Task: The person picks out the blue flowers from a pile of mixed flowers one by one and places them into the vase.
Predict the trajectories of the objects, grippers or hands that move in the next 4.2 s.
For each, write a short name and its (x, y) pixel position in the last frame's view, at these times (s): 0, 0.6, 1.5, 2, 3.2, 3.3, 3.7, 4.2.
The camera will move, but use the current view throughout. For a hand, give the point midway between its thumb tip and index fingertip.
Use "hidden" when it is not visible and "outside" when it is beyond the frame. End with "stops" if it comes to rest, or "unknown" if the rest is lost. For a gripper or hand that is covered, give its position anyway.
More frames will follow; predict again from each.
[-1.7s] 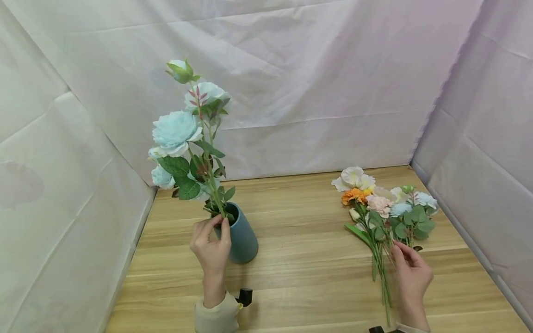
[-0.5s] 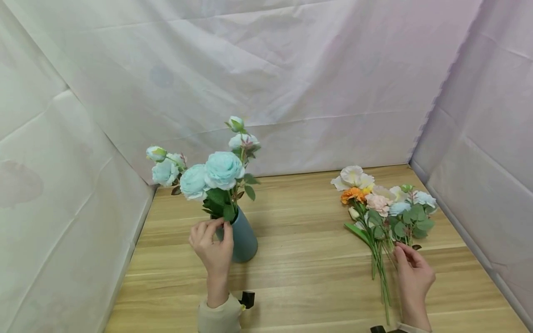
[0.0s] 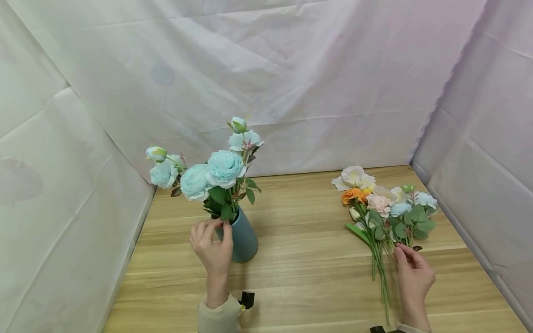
light blue rose stem: (411, 219) (411, 219) (411, 220) (412, 218) (425, 192) (421, 190) (396, 180) (371, 172)
right hand: (399, 247) (415, 251) (414, 264) (416, 264) (424, 242) (420, 240) (393, 229) (367, 219)

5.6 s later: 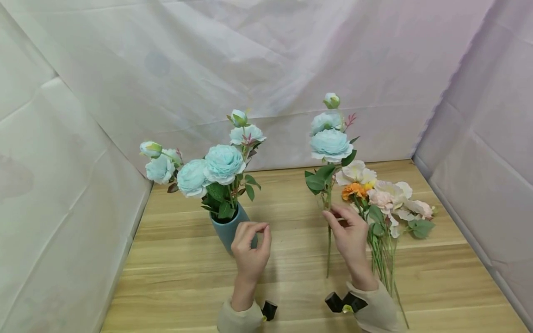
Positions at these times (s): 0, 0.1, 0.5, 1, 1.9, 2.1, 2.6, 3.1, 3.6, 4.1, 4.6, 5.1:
light blue rose stem: (331, 163) (328, 162) (322, 162) (310, 163) (305, 170) (304, 170) (299, 173) (299, 172) (284, 173) (255, 161) (228, 143) (182, 110)
left hand: (268, 228) (270, 228) (275, 227) (283, 230) (289, 231) (291, 233) (292, 235) (288, 234) (272, 233) (251, 229) (235, 222) (214, 207)
right hand: (327, 210) (325, 210) (320, 210) (309, 210) (295, 217) (293, 217) (288, 220) (284, 219) (274, 216) (261, 213) (250, 212) (240, 213)

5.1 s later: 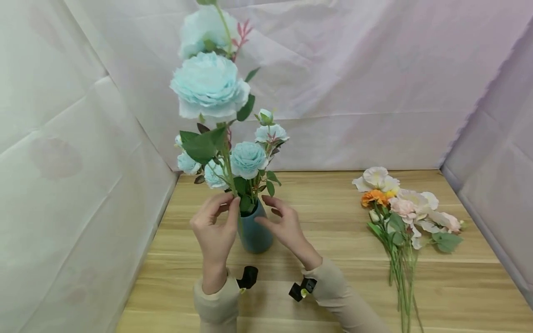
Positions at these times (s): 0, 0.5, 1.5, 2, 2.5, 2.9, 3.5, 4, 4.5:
light blue rose stem: (214, 107) (194, 85) (201, 103) (206, 125) (204, 137) (218, 144) (219, 155) (228, 163) (234, 172)
left hand: (237, 199) (229, 185) (231, 184) (231, 194) (233, 199) (235, 202) (235, 207) (237, 212) (240, 213)

